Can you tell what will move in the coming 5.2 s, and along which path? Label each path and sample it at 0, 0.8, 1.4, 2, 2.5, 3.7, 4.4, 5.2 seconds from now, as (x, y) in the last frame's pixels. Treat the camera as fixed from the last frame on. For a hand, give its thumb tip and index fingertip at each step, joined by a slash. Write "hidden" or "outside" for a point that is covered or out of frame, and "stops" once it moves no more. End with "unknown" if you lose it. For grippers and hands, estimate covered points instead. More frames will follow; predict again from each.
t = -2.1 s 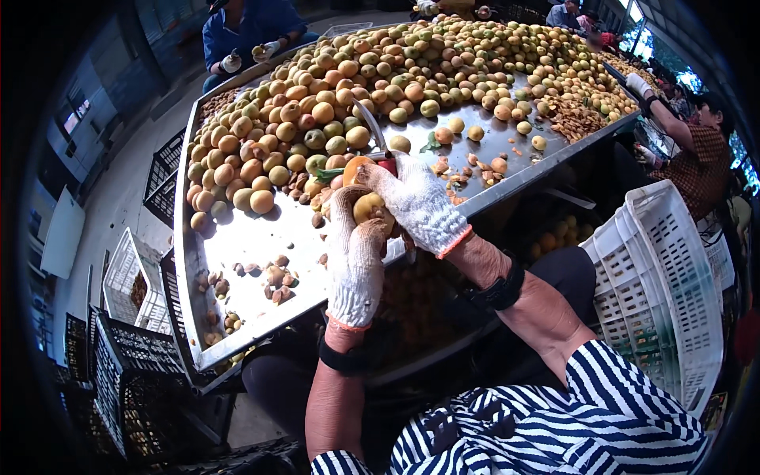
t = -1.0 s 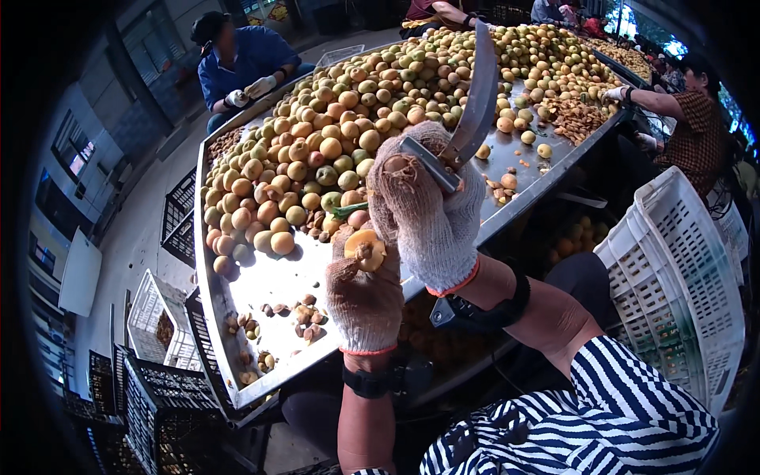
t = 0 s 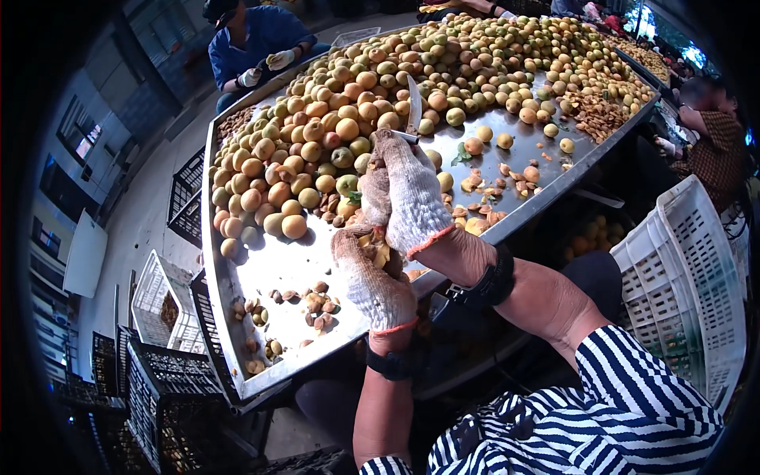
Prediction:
curved knife with red handle: (412, 128) (369, 129) (316, 253) (324, 225) (327, 212) (442, 190) (352, 250) (345, 256)
split yellow-orange apricot: (376, 252) (336, 256) (330, 270) (340, 275) (350, 280) hidden hidden hidden
round yellow-orange apricot: (294, 227) (294, 227) (294, 227) (294, 227) (294, 227) (307, 225) (305, 252) (316, 255)
left hand: (378, 247)/(353, 235) (298, 241)/(322, 231) (266, 250)/(322, 232) (300, 248)/(315, 217) (295, 254)/(318, 217) (320, 238)/(308, 219) (267, 250)/(301, 226) (273, 237)/(298, 212)
right hand: (380, 134)/(378, 151) (340, 134)/(336, 151) (332, 265)/(325, 247) (331, 257)/(349, 247) (333, 240)/(340, 239) (450, 209)/(443, 215) (367, 275)/(353, 246) (359, 284)/(351, 253)

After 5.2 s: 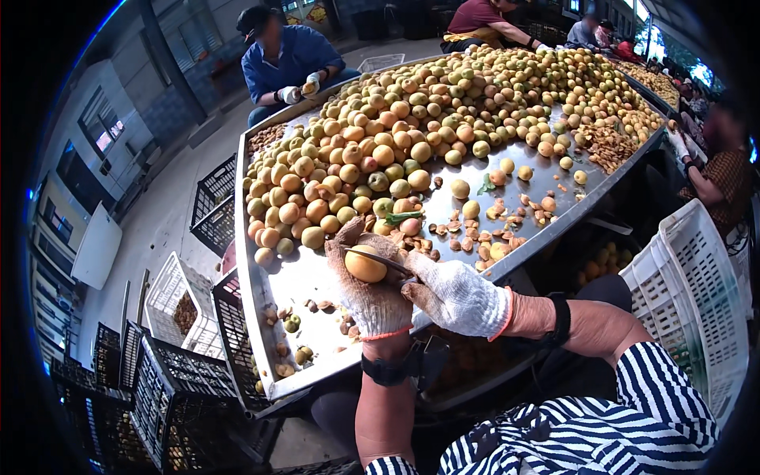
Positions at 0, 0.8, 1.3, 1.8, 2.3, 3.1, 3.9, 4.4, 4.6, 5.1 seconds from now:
curved knife with red handle: (395, 266) (386, 271) (380, 259) (364, 251) (386, 270) (395, 223) (465, 228) (455, 272) (436, 283) (422, 156)
round yellow-orange apricot: (366, 264) (362, 273) (352, 252) (360, 252) (373, 267) (391, 258) (464, 272) (455, 264) (440, 266) (402, 271)
left hand: (329, 243)/(353, 224) (312, 251)/(327, 222) (345, 255)/(340, 235) (371, 259)/(375, 250) (395, 288)/(381, 273) (394, 259)/(395, 237) (444, 269)/(451, 261) (431, 257)/(445, 244) (431, 255)/(446, 239) (382, 267)/(393, 249)
right hand: (407, 291)/(400, 264) (393, 294)/(389, 276) (383, 282)/(388, 266) (395, 281)/(390, 263) (402, 291)/(392, 281) (399, 250)/(406, 237) (469, 246)/(462, 255) (469, 281)/(466, 261) (460, 281)/(456, 267) (416, 181)/(422, 183)

